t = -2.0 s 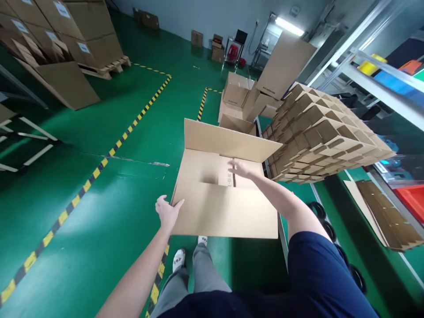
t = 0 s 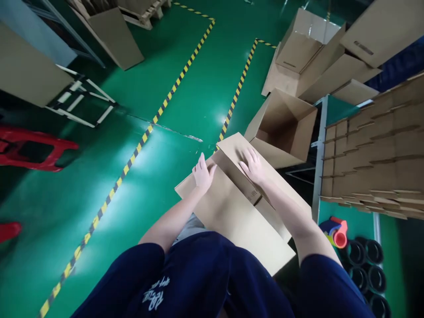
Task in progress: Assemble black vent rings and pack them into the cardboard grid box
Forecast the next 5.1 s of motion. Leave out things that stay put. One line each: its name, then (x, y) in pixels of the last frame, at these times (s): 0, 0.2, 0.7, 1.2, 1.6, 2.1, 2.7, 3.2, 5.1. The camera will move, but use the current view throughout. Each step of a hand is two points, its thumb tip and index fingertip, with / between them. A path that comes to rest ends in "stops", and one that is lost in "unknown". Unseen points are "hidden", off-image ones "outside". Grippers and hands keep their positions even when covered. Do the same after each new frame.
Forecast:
large brown cardboard box: (244, 201) (239, 195) (241, 195) (242, 194) (230, 185) (228, 191) (247, 199) (230, 189) hidden
orange and blue tape dispenser: (335, 232) (335, 232) (335, 232) (335, 232) (335, 232) (340, 227) (246, 171) (219, 166) (225, 178)
left hand: (215, 166)/(208, 159) (206, 163)/(202, 168) (210, 165)/(208, 160) (224, 175)/(225, 165) (234, 176)/(231, 162) (246, 179)/(241, 164) (247, 180)/(243, 169) (224, 187)/(227, 189) unknown
right hand: (241, 163)/(242, 153) (214, 144)/(215, 148) (211, 151)/(214, 155) (223, 158)/(227, 148) (246, 209)/(254, 196) (339, 214)/(330, 219) (249, 178)/(246, 176) (215, 166)/(221, 170) (222, 174)/(230, 182)

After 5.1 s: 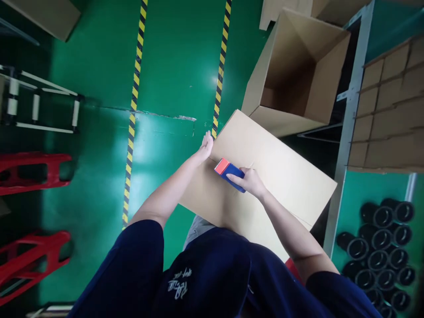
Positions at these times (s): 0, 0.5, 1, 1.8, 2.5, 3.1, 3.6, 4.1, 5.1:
large brown cardboard box: hidden (257, 183) (248, 179) (263, 189) (262, 186) stops
orange and blue tape dispenser: (231, 174) (286, 208) (314, 226) (308, 231) (335, 250) (311, 245) (288, 264) (265, 253) (217, 190)
right hand: (227, 175)/(238, 180) (291, 214)/(292, 215) (318, 231)/(321, 233) (304, 230)/(304, 229) (352, 260)/(329, 250) (323, 250)/(306, 250) (299, 270)/(285, 268) (265, 259)/(260, 263) (215, 196)/(211, 196)

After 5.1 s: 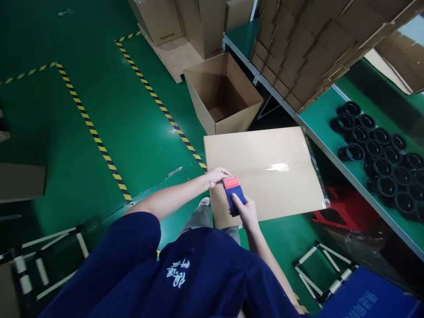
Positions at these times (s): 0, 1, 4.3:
orange and blue tape dispenser: (234, 194) (215, 220) (329, 129)
left hand: (239, 174)/(231, 176) (210, 134)/(205, 135) (213, 221)/(211, 225)
right hand: (234, 196)/(234, 202) (210, 214)/(211, 223) (265, 110)/(260, 109)

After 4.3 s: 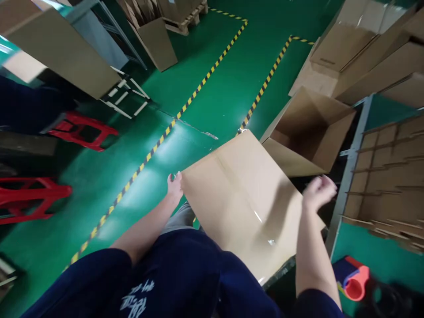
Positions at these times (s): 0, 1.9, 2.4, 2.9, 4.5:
large brown cardboard box: (248, 201) hidden (256, 205) (282, 255) (312, 259)

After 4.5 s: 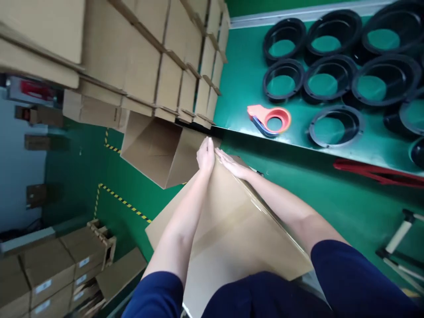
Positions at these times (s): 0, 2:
large brown cardboard box: (222, 230) (229, 220)
left hand: (209, 139)/(211, 137) (159, 266)/(162, 260)
right hand: (219, 157)/(212, 148) (252, 237)/(263, 222)

